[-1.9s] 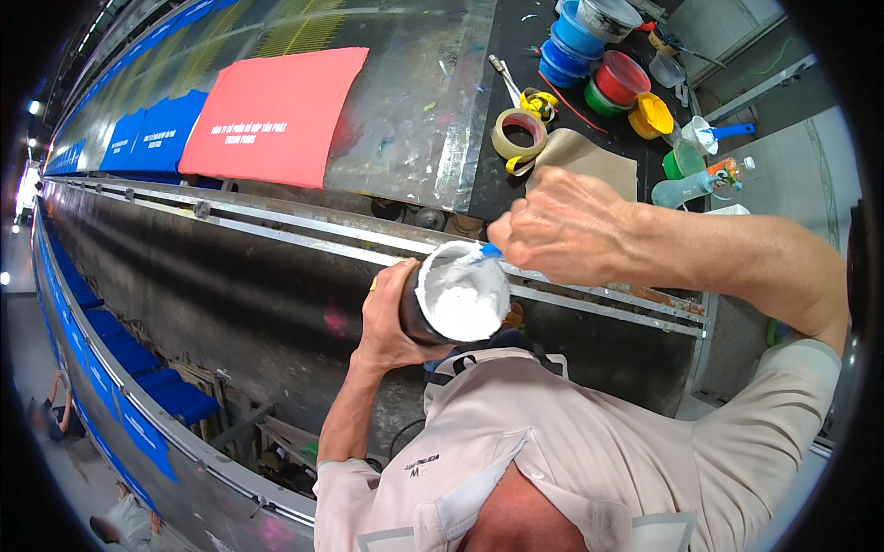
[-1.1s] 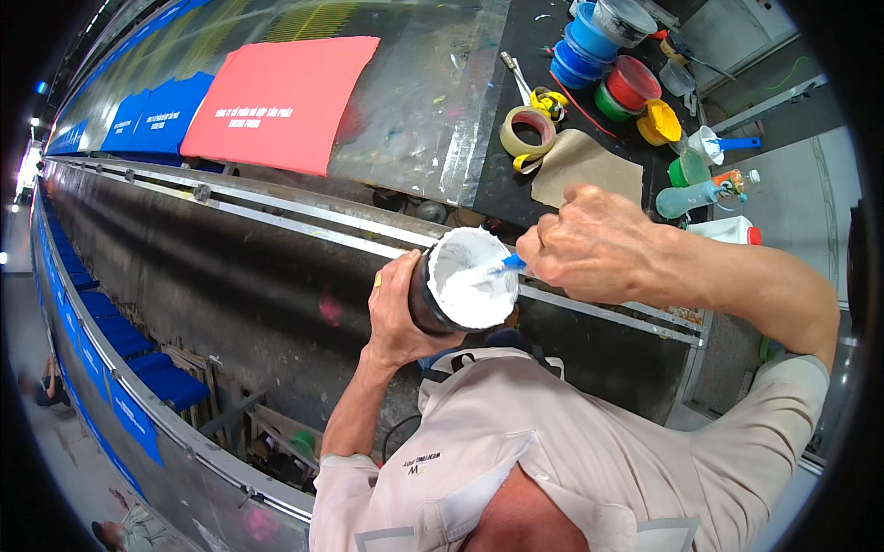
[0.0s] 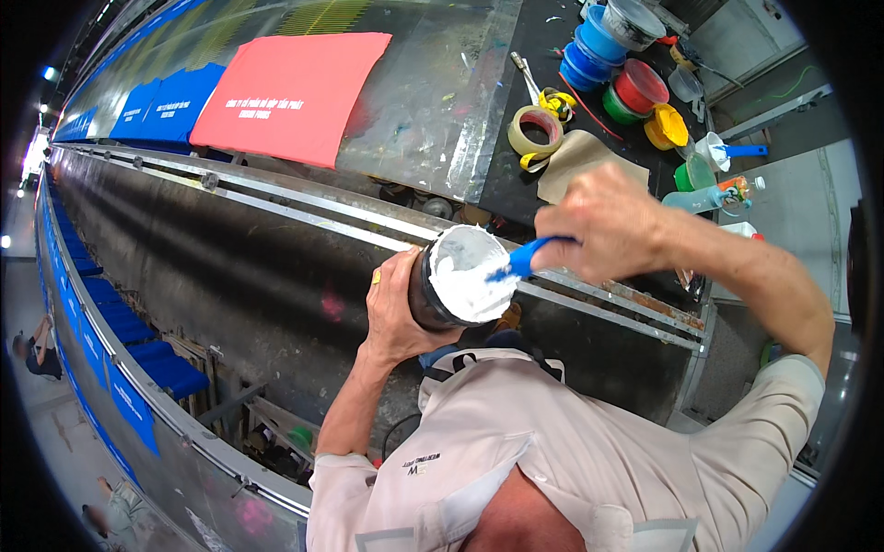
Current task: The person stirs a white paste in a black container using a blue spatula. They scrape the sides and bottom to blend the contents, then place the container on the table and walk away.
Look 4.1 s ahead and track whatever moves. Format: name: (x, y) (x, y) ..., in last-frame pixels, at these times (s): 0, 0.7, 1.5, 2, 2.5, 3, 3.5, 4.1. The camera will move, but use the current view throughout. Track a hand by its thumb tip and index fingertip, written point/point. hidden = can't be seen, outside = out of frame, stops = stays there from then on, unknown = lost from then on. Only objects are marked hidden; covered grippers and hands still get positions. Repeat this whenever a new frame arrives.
black container of white paste: (461, 279) (434, 247) (439, 238) (433, 232) (442, 235) (441, 246) (451, 255) (445, 238)
blue spatula: (514, 266) (497, 248) (558, 236) (614, 232) (603, 206) (508, 219) (492, 237) (555, 270)
left hand: (461, 314)/(419, 249) (462, 292)/(393, 231) (471, 280)/(406, 227) (468, 272)/(401, 224) (475, 279)/(405, 225) (480, 281)/(409, 232) (493, 285)/(423, 237) (485, 277)/(413, 227)
right hand: (542, 267)/(568, 245) (563, 232)/(555, 215) (657, 235)/(657, 214) (711, 232)/(728, 211) (680, 232)/(703, 206) (593, 273)/(594, 296) (557, 286)/(558, 309) (625, 311)/(627, 328)

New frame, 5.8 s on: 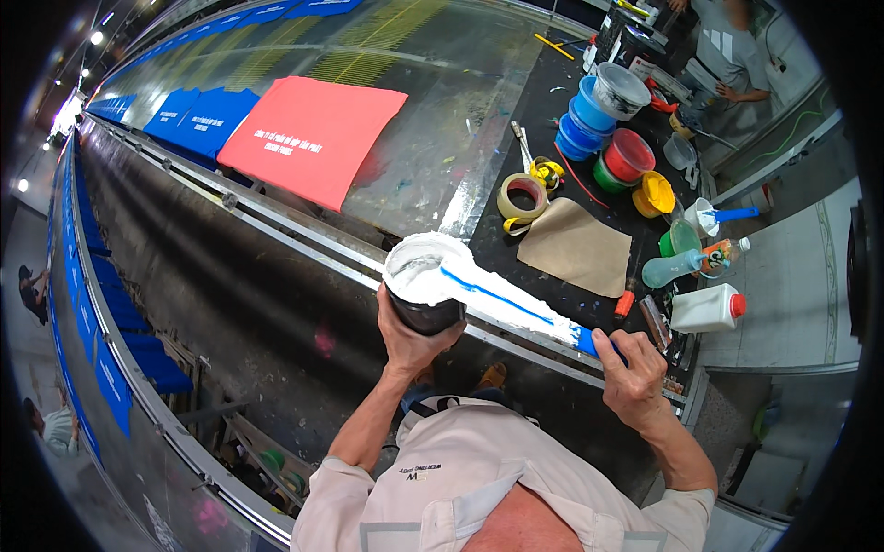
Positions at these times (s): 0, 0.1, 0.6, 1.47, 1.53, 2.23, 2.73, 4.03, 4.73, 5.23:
black container of white paste: (427, 282) (426, 276) (434, 273) (440, 278) (440, 278) (465, 303) (475, 322) (469, 335) (468, 334) (475, 337)
blue spatula: (532, 313) (538, 311) (570, 288) (534, 311) (540, 308) (561, 294) (535, 331) (513, 352) (514, 344) (509, 310)
left hand: (461, 322)/(403, 269) (459, 318)/(400, 264) (456, 309)/(396, 259) (470, 317)/(403, 269) (470, 318)/(404, 269) (464, 336)/(428, 277) (466, 349)/(441, 295) (461, 366)/(442, 302) (460, 370)/(444, 301) (457, 384)/(461, 296)
right hand: (610, 355)/(594, 329) (620, 353)/(605, 329) (645, 346)/(644, 321) (595, 353)/(593, 328) (599, 349)/(597, 324) (648, 312)/(637, 282) (585, 342)/(592, 336) (537, 353)/(556, 345) (545, 342)/(562, 331) (566, 299)/(561, 284)

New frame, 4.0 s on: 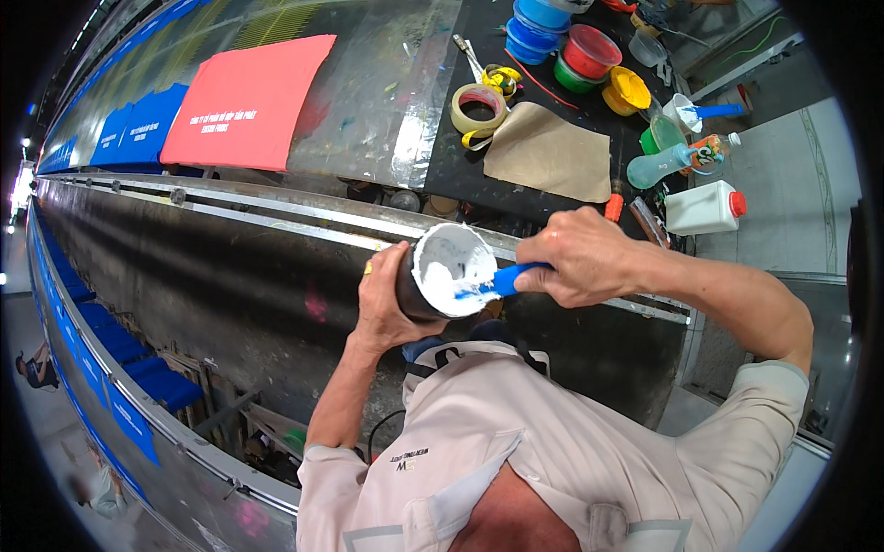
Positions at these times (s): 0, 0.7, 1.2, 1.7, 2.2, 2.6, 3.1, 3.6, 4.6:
black container of white paste: (446, 273) (444, 273) (452, 274) (450, 265) (463, 259) (446, 275) (464, 269) (457, 265) (452, 267)
blue spatula: (497, 284) (496, 275) (479, 237) (507, 259) (484, 218) (473, 278) (492, 230) (506, 231) (498, 225)
left hand: (446, 308)/(407, 242) (445, 314)/(408, 241) (444, 331)/(426, 232) (441, 303)/(409, 231) (469, 298)/(418, 230) (449, 320)/(434, 233) (448, 319)/(440, 224) (447, 312)/(429, 226) (446, 322)/(425, 230)
right hand: (525, 281)/(545, 268) (531, 267)/(549, 251) (546, 213)/(536, 196) (547, 256)/(570, 244) (522, 212)/(545, 198) (525, 265)/(533, 248) (559, 227)/(549, 207) (565, 226)/(577, 210) (569, 215)/(561, 196)

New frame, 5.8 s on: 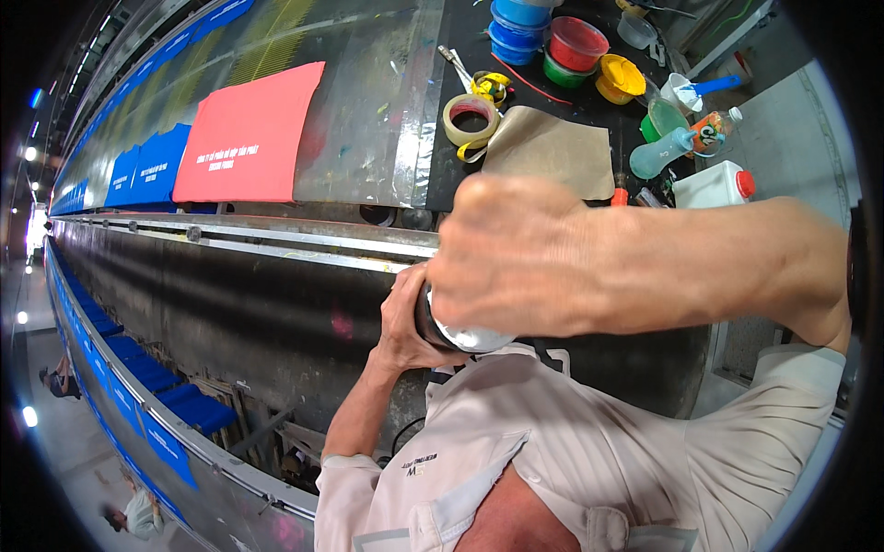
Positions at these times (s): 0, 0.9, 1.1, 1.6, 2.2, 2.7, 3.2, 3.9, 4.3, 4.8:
black container of white paste: (445, 323) (462, 287) (460, 287) (462, 290) (458, 292) (461, 299) (424, 268) (425, 256) (424, 252) (417, 246)
blue spatula: hidden (507, 291) (504, 293) (497, 277) (482, 247) (507, 305) (471, 240) (479, 229) (482, 237) (531, 214)
left hand: (466, 340)/(436, 266) (457, 327)/(424, 257) (457, 325)/(423, 258) (458, 332)/(423, 259) (458, 343)/(428, 258) (458, 343)/(429, 265) (451, 321)/(394, 247) (459, 305)/(399, 246) (458, 299)/(396, 242) (455, 289)/(394, 237)
right hand: (507, 280)/(512, 259) (541, 299)/(557, 279) (534, 293)/(559, 274) (544, 276)/(546, 258) (549, 222)/(542, 210) (538, 301)/(556, 283) (532, 211)/(541, 187) (537, 204)/(534, 188) (566, 215)/(579, 210) (663, 204)/(656, 184)

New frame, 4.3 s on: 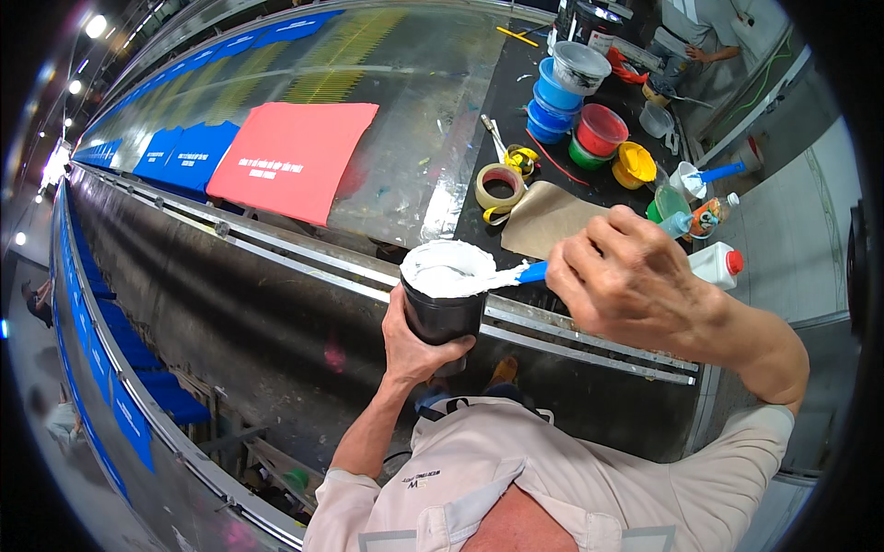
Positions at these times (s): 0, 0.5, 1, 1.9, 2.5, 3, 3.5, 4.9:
blue spatula: (508, 277) (549, 264) (591, 256) (502, 261) (520, 294) (570, 318) (563, 241) (585, 258)
left hand: (469, 337)/(423, 278) (468, 326)/(423, 273) (464, 321)/(416, 267) (480, 322)/(424, 267) (480, 322)/(423, 268) (483, 324)/(425, 266) (485, 326)/(434, 266) (470, 336)/(422, 269)
right hand: (576, 269)/(586, 265) (651, 265)/(646, 248) (696, 252)/(707, 232) (577, 310)/(575, 328) (575, 337)/(578, 356) (634, 351)/(637, 369) (635, 319)/(635, 300) (682, 265)/(678, 239)

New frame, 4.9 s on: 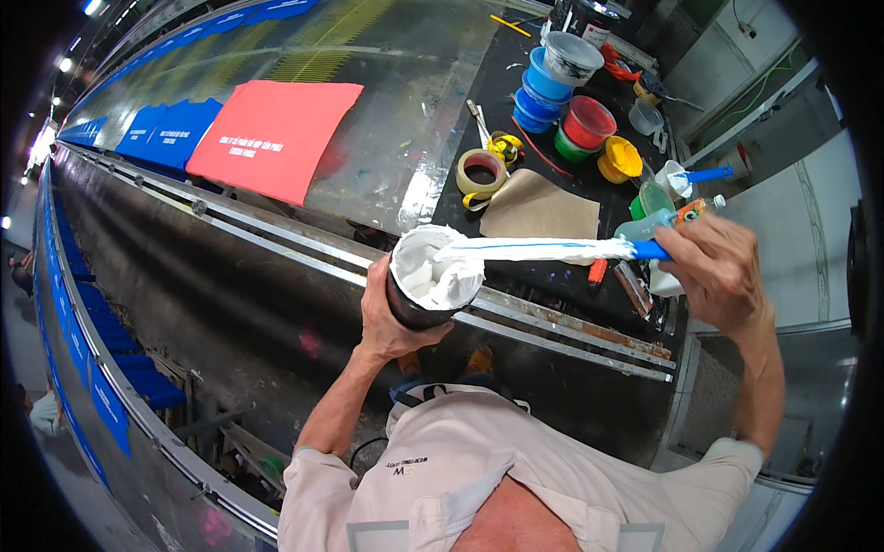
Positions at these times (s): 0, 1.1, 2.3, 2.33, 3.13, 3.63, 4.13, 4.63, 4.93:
black container of white paste: (434, 277) (445, 301) (437, 315) (439, 315) (426, 305) (405, 284) (395, 282) stops
blue spatula: (566, 248) (511, 270) (483, 284) (484, 279) (483, 262) (487, 269) (512, 270) (553, 255) (508, 250)
left hand: (445, 323)/(398, 252) (450, 327)/(400, 281) (435, 358)/(413, 279) (434, 361)/(416, 279) (429, 357)/(401, 274) (430, 332)/(386, 266) (424, 314)/(378, 265) (423, 308)/(374, 262) (429, 315)/(374, 264)
right hand: (666, 262)/(664, 235) (583, 255)/(598, 254) (562, 271)/(551, 256) (561, 264)/(549, 247) (562, 254)/(554, 235) (564, 283)/(558, 256) (605, 294)/(597, 263) (649, 283)/(652, 253) (595, 291)/(599, 296)

